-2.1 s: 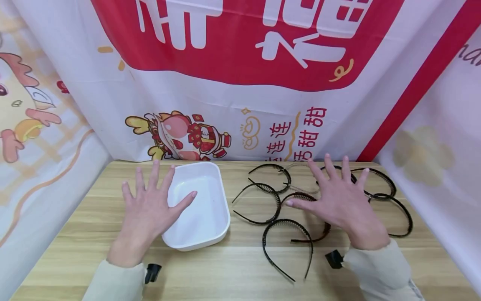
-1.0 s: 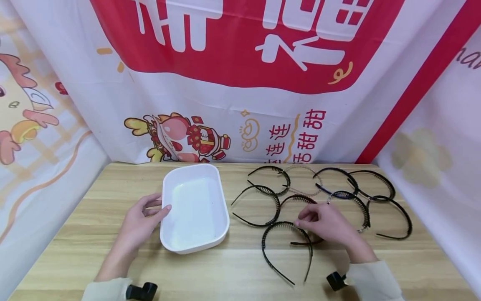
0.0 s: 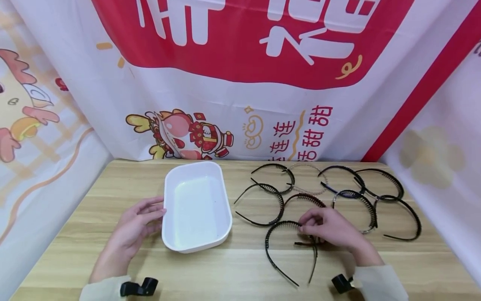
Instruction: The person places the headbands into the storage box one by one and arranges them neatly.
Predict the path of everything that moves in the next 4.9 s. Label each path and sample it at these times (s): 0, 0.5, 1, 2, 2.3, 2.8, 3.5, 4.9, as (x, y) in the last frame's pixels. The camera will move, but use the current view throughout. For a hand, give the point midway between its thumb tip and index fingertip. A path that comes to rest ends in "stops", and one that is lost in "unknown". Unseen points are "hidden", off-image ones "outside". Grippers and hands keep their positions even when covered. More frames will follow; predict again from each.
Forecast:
black toothed headband: (291, 247) (291, 245) (289, 243) (277, 231) (269, 218) (237, 197) (208, 198) (192, 203)
right hand: (295, 226) (296, 225) (294, 223) (288, 213) (280, 201) (251, 183) (222, 182) (200, 188)

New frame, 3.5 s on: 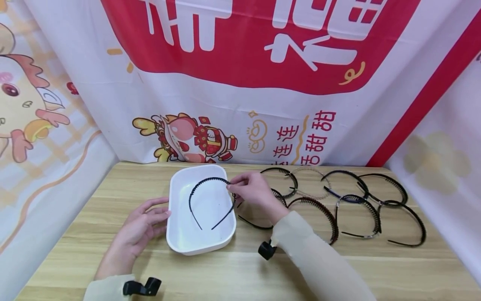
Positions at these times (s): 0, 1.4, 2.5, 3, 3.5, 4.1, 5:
black toothed headband: (212, 200) (197, 205) (197, 206) (197, 206) (198, 206) (199, 205) (203, 207)
right hand: (226, 185) (204, 190) (207, 189) (211, 191) (211, 192) (210, 193) (206, 193)

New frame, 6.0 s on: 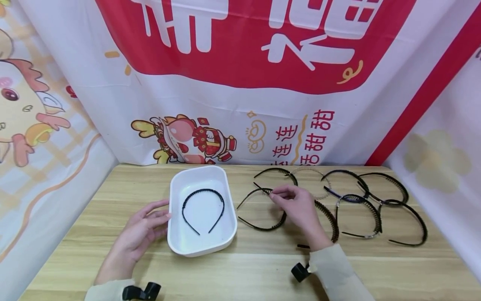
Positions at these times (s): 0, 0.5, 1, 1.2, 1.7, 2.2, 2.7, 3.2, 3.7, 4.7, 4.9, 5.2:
black comb headband: (264, 209) (264, 209) (265, 209) (265, 209) (265, 209) (262, 203) (260, 197) (256, 189) (243, 186) (209, 195) (204, 197) (201, 200)
right hand: (268, 193) (278, 191) (277, 195) (276, 197) (276, 197) (274, 193) (275, 190) (274, 181) (258, 173) (221, 177) (216, 178) (208, 179)

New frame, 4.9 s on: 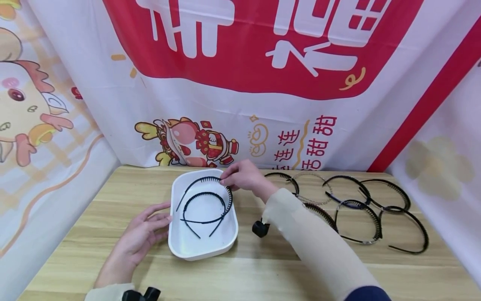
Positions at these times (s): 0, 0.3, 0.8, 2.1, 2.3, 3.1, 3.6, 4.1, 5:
black comb headband: (206, 200) (203, 203) (202, 208) (202, 212) stops
brown toothed headband: (319, 220) (319, 220) (319, 220) (319, 220) (319, 220) (319, 220) (319, 220) (317, 231) (315, 229)
right hand: (218, 181) (210, 182) (206, 187) (202, 188) (200, 186) (257, 189) (304, 207) (328, 223) (329, 226)

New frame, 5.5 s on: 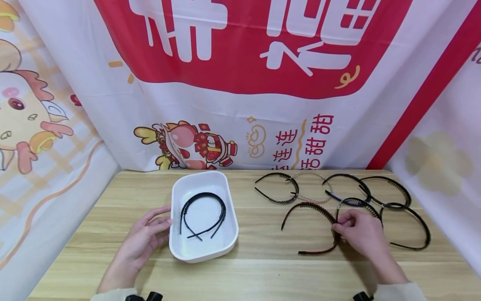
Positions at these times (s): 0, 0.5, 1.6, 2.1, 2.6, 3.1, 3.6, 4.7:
brown toothed headband: (312, 228) (311, 227) (307, 235) (307, 225) (307, 223) (303, 216) (285, 208) (228, 199)
right hand: (332, 224) (329, 235) (326, 231) (328, 223) (328, 221) (321, 216) (304, 206) (247, 187)

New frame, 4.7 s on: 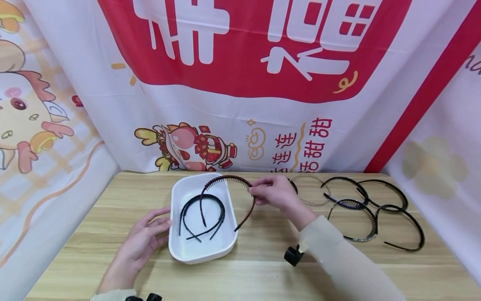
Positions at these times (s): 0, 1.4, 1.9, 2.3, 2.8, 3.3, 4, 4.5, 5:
brown toothed headband: (228, 200) (202, 210) stops
right hand: (246, 189) (215, 192) (215, 192) (217, 194) (216, 193) (216, 193) (216, 193) (216, 193) (211, 193)

